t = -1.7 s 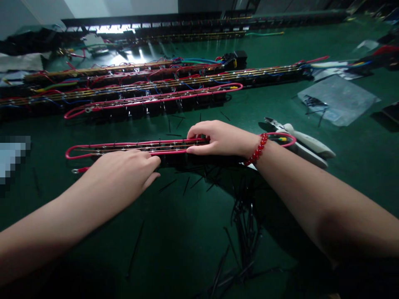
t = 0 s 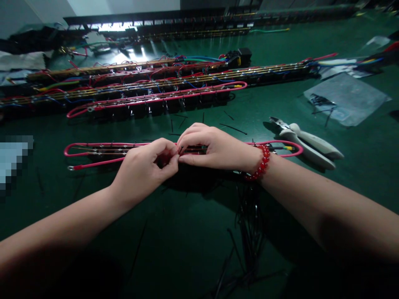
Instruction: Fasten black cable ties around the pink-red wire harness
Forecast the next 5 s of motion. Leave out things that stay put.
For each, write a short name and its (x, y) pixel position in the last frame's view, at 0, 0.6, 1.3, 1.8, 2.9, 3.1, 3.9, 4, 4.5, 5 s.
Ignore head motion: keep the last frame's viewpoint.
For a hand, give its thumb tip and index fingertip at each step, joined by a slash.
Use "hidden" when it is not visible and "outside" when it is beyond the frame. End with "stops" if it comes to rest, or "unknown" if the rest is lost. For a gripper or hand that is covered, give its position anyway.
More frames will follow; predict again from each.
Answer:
black cable tie: hidden (180, 151) (191, 145) (192, 141) (193, 140) (193, 139) (194, 139) (193, 139) (193, 141) (191, 147)
left hand: (176, 156)/(175, 157) (175, 156)/(174, 154) (173, 156)/(172, 145) (181, 162)/(181, 149) stops
right hand: (180, 158)/(178, 158) (183, 149)/(183, 149) (190, 139)/(190, 129) (195, 126)/(197, 114) (196, 128)/(196, 115) (195, 126)/(198, 114) (195, 126)/(198, 114) (195, 126)/(197, 114) (193, 130)/(195, 122) (190, 137)/(189, 133)

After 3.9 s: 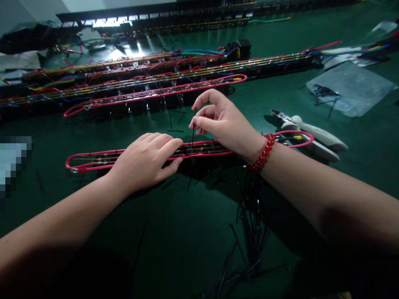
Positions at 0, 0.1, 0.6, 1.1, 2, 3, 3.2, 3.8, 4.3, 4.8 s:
black cable tie: (193, 135) (193, 134) (192, 136) (190, 142) stops
right hand: (194, 121)/(197, 108) (194, 121)/(196, 109) (193, 125)/(194, 117) (189, 133)/(188, 128) (188, 134)/(187, 131) (186, 132)/(186, 133) stops

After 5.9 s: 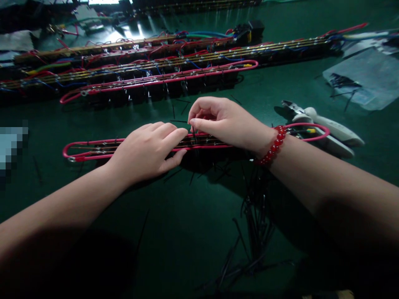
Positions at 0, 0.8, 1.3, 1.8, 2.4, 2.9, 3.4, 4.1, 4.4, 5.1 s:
black strip with pink-red wire harness: (195, 144) (195, 143) (195, 143) (196, 143) (204, 143) (205, 141) (206, 141) stops
left hand: (184, 148)/(185, 135) (184, 148)/(185, 135) (184, 148)/(186, 134) (186, 154)/(199, 151) (195, 145)/(198, 147) (195, 145)/(194, 150) (195, 144)/(191, 150) stops
right hand: (190, 123)/(190, 125) (190, 124)/(190, 125) (190, 124)/(191, 125) (192, 123)/(193, 125) (190, 128)/(191, 130) (196, 130)/(195, 133) (197, 136)/(194, 137) (197, 135)/(195, 136) (199, 135)/(196, 137) (200, 137)/(197, 138)

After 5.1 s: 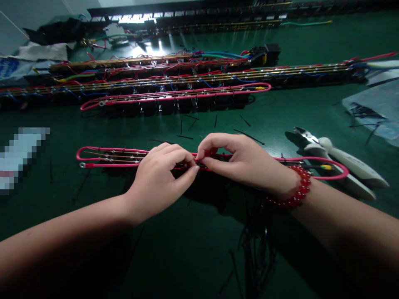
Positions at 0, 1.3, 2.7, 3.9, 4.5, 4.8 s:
black cable tie: (198, 163) (198, 162) (199, 162) (199, 175) (198, 174) (200, 179)
left hand: (194, 164)/(192, 170) (194, 162)/(191, 167) (193, 169)/(195, 169) (198, 181)/(194, 188) (198, 183)/(188, 190) (201, 184)/(190, 190)
right hand: (202, 160)/(198, 161) (199, 162)/(197, 162) (205, 161)/(199, 159) (203, 170)/(192, 166) (204, 172)/(194, 171) (203, 173)/(195, 174)

